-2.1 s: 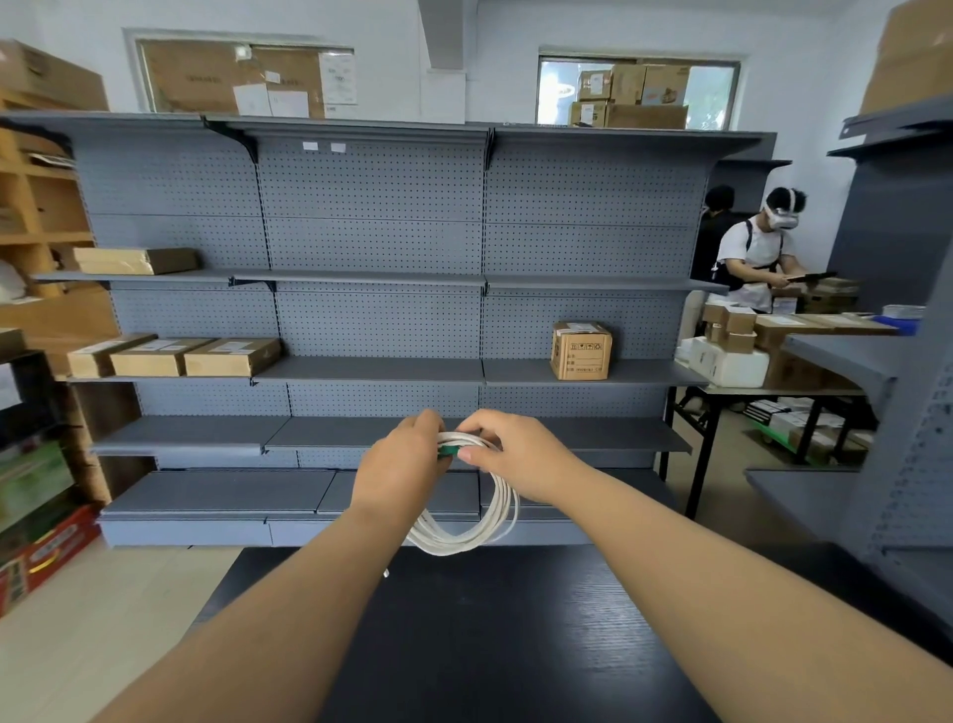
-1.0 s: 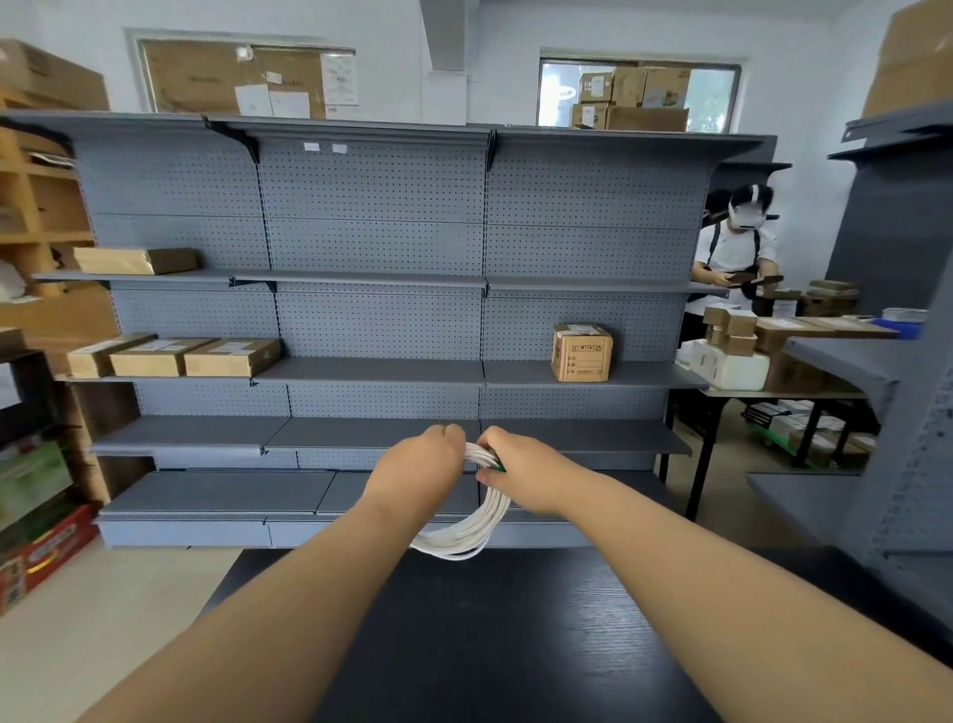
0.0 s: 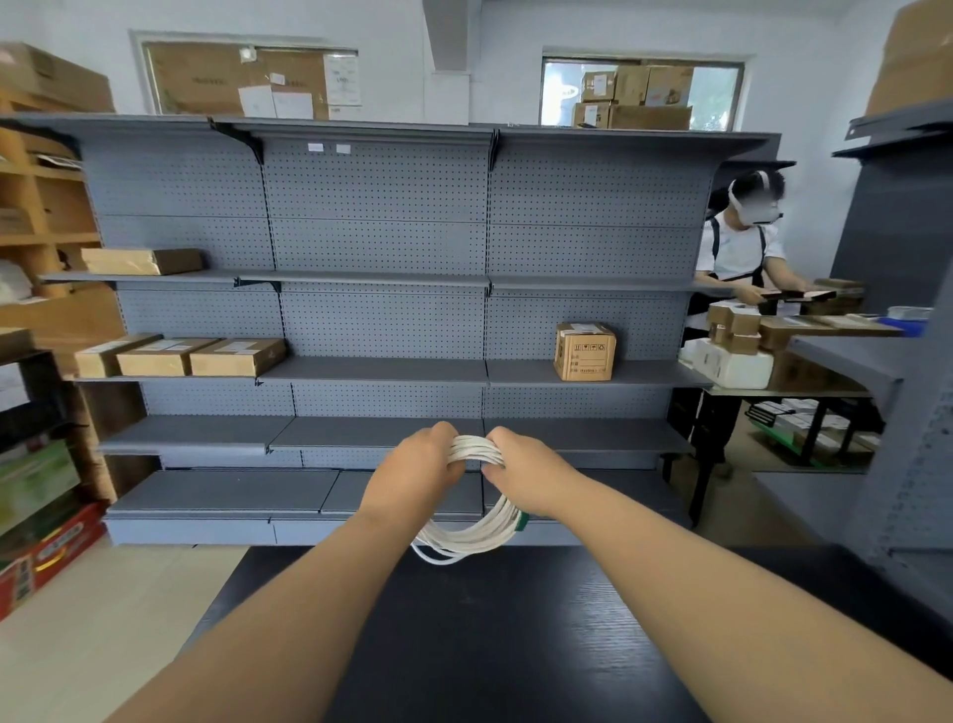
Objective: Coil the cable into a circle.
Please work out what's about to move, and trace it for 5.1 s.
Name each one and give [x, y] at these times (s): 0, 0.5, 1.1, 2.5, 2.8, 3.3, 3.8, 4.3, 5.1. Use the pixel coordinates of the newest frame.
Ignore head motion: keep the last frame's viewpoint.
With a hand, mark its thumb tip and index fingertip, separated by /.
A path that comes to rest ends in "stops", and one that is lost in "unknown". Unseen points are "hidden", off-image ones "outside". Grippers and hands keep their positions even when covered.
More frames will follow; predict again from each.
white coiled cable with green connector: [466, 499] [472, 490] [481, 473] [492, 424] [487, 426] [483, 429] [479, 433] [482, 431] [478, 556]
left hand: [456, 448]/[446, 443] [466, 445]/[459, 451] [466, 431]/[460, 418] [479, 484]/[487, 357] [489, 465]/[456, 356] [452, 462]/[447, 369] [434, 479]/[440, 436] [452, 428]/[451, 406] [446, 554]/[456, 549]
right hand: [482, 459]/[485, 451] [491, 437]/[490, 437] [501, 427]/[501, 432] [519, 400]/[517, 407] [511, 399]/[507, 397] [503, 403]/[499, 395] [497, 411]/[494, 408] [477, 465]/[485, 371] [495, 561]/[495, 533]

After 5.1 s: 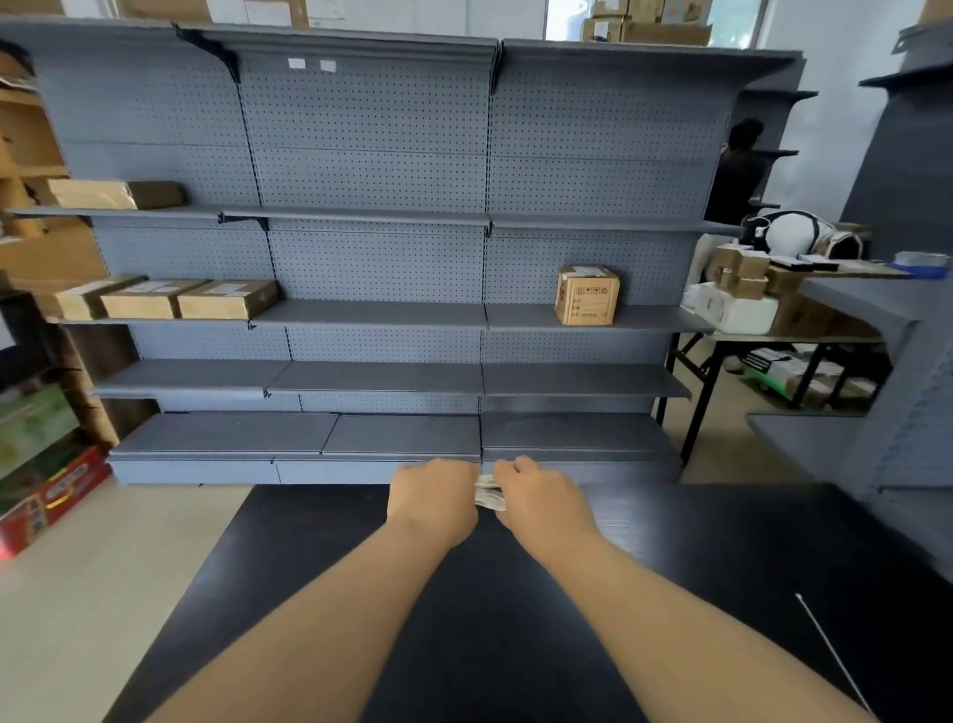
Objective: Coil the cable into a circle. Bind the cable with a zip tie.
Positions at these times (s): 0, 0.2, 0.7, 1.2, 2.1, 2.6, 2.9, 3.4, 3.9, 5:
white coiled cable with green connector: [487, 492] [482, 535] [469, 601] [494, 639] [699, 628] [764, 648] [772, 644] [739, 640] [714, 626] [708, 622]
white zip tie: [837, 657] [837, 657] [837, 657] [837, 657] [837, 657] [837, 657] [837, 657] [837, 657] [846, 674] [816, 679]
left hand: [455, 490]/[464, 485] [459, 528]/[456, 519] [433, 596]/[453, 562] [459, 628]/[472, 613] [661, 616]/[667, 597] [742, 643]/[726, 626] [755, 641]/[739, 620] [722, 633]/[714, 621] [703, 624]/[688, 610] [707, 625]/[692, 608]
right hand: [504, 497]/[504, 470] [502, 543]/[497, 518] [492, 671]/[480, 597] [514, 665]/[513, 631] [723, 632]/[715, 615] [784, 650]/[778, 637] [786, 643]/[781, 635] [776, 668]/[757, 602] [854, 677]/[865, 690] [847, 697]/[853, 707]

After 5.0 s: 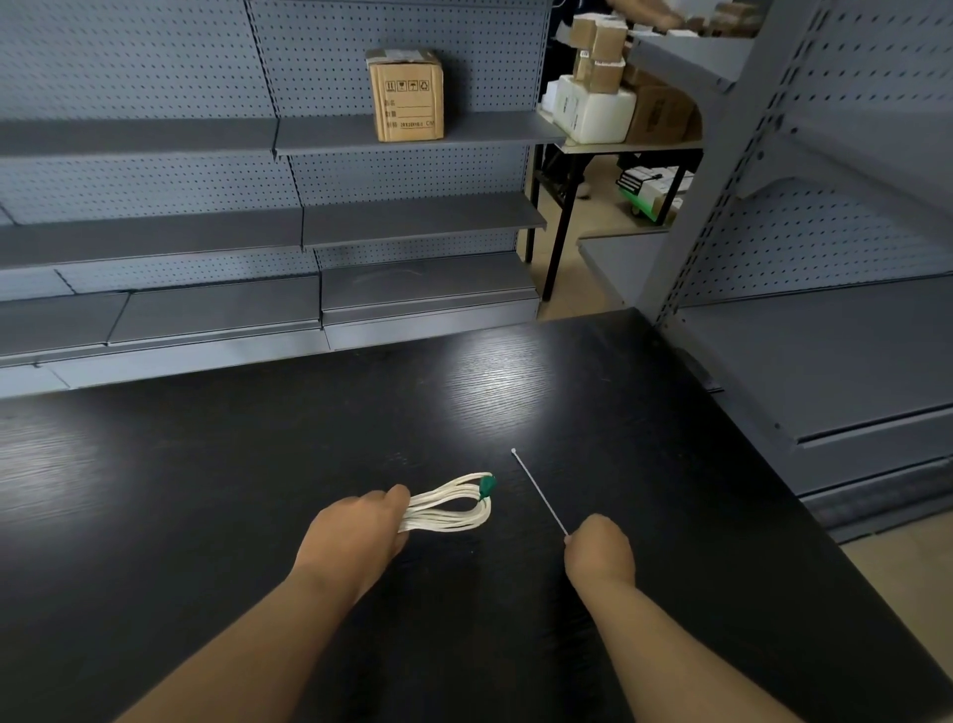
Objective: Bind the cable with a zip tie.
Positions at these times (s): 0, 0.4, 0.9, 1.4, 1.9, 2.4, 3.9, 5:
white coiled cable with green connector: [418, 510] [413, 515] [408, 513] [414, 507] [418, 508] [402, 524] [344, 525] [270, 459]
white zip tie: [558, 523] [560, 523] [534, 508] [499, 510] [456, 515] [420, 545] [403, 547] [380, 435]
left hand: [413, 514]/[404, 496] [407, 520]/[399, 503] [404, 520]/[392, 503] [410, 517]/[395, 503] [413, 515]/[398, 500] [393, 532]/[385, 519] [324, 537]/[335, 495] [260, 474]/[260, 434]
right hand: [578, 540]/[585, 545] [579, 539]/[589, 529] [541, 517]/[534, 516] [504, 531]/[496, 517] [465, 544]/[456, 536] [432, 573]/[423, 563] [413, 573]/[411, 556] [388, 472]/[379, 458]

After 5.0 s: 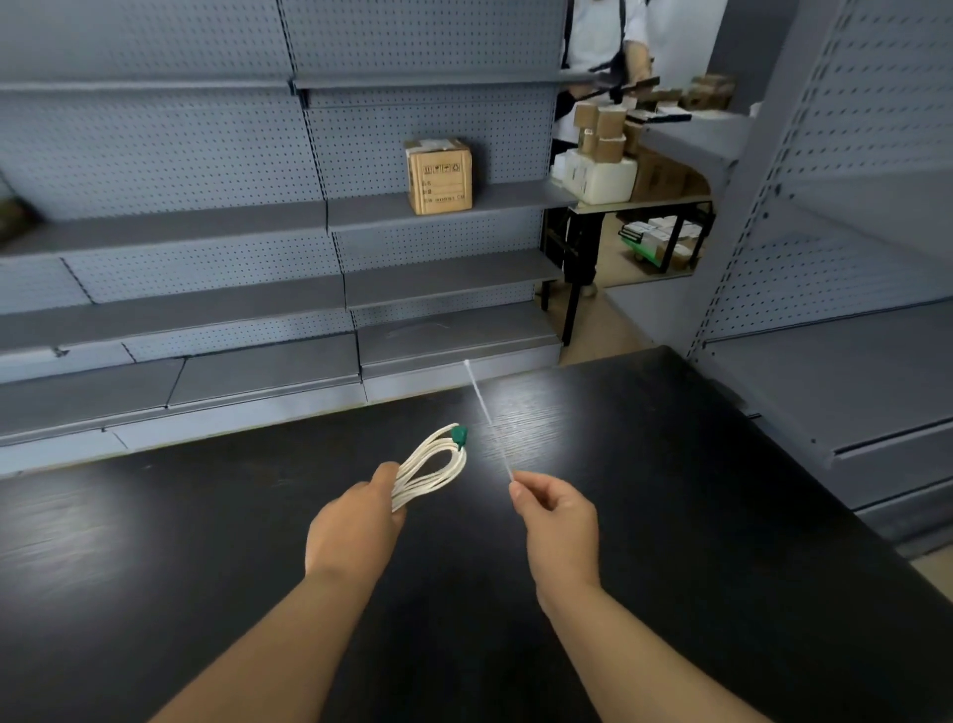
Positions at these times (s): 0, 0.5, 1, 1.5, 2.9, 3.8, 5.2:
white coiled cable with green connector: [408, 480] [432, 480] [436, 475] [433, 475] [472, 469] [474, 505] [422, 578]
white zip tie: [502, 453] [409, 447] [405, 458] [466, 415] [486, 494] [488, 533] [429, 571]
left hand: [403, 491]/[398, 461] [411, 486]/[421, 452] [408, 483]/[420, 456] [412, 486]/[416, 458] [466, 480]/[458, 450] [484, 521]/[472, 500] [418, 591]/[411, 551]
right hand: [513, 482]/[510, 469] [453, 481]/[441, 478] [451, 490]/[441, 485] [493, 456]/[476, 446] [503, 517]/[495, 508] [502, 554]/[491, 546] [437, 563]/[428, 553]

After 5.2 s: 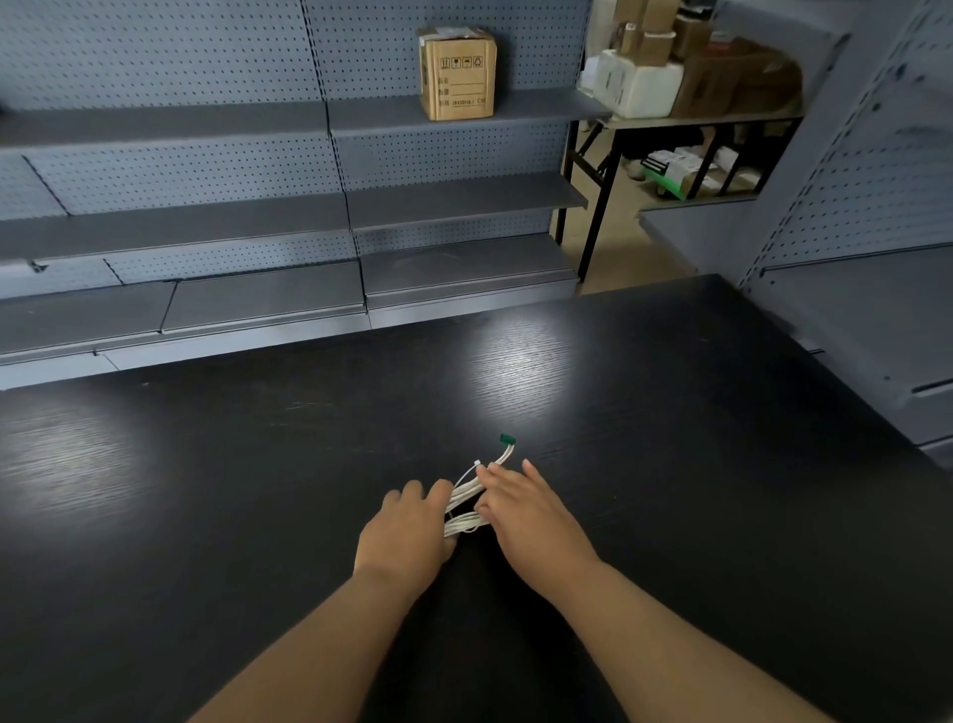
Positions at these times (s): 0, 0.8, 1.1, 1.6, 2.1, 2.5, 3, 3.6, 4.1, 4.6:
white coiled cable with green connector: [463, 510] [453, 516] [457, 515] [457, 515] [452, 521] stops
left hand: [458, 523]/[448, 481] [455, 527]/[459, 470] [453, 492]/[462, 468] [464, 496]/[474, 503] [458, 492]/[475, 480] [451, 487]/[464, 476] [449, 486]/[460, 484] stops
right hand: [482, 495]/[468, 484] [475, 492]/[467, 480] [474, 493]/[465, 487] [474, 496]/[461, 486] [473, 504]/[465, 487] [467, 506]/[463, 484] [463, 503]/[454, 496] [460, 492]/[457, 491] stops

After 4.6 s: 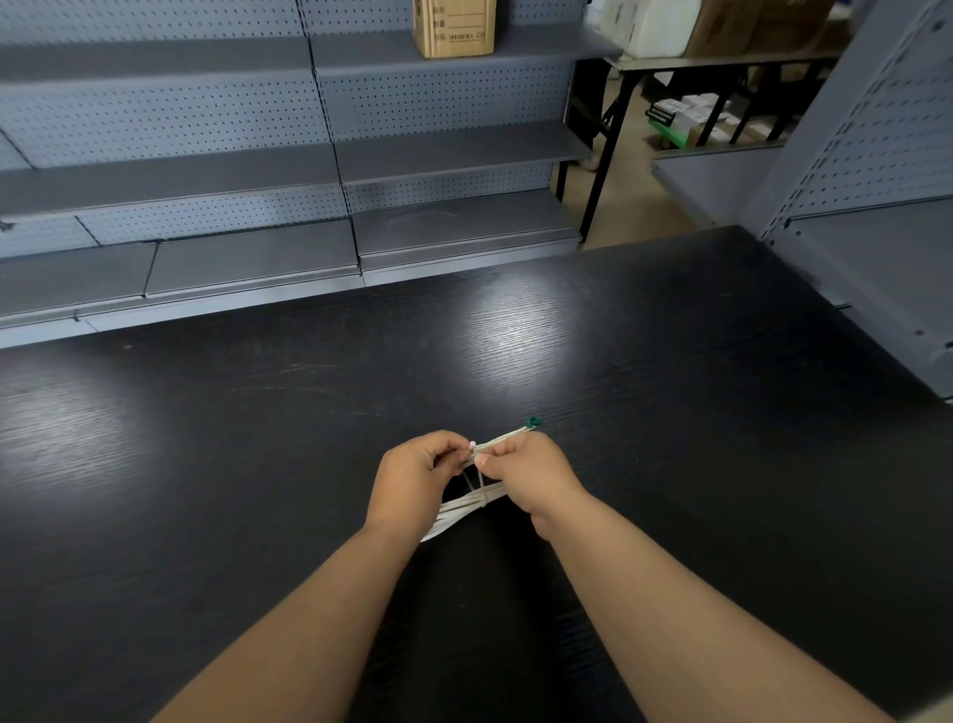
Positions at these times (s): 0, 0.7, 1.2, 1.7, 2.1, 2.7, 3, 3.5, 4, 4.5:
right hand: [476, 453]/[472, 454] [478, 454]/[472, 452] [480, 451]/[474, 448] [480, 449]/[473, 448] [481, 453]/[475, 457] [477, 467]/[482, 473] [481, 475]/[482, 474] stops

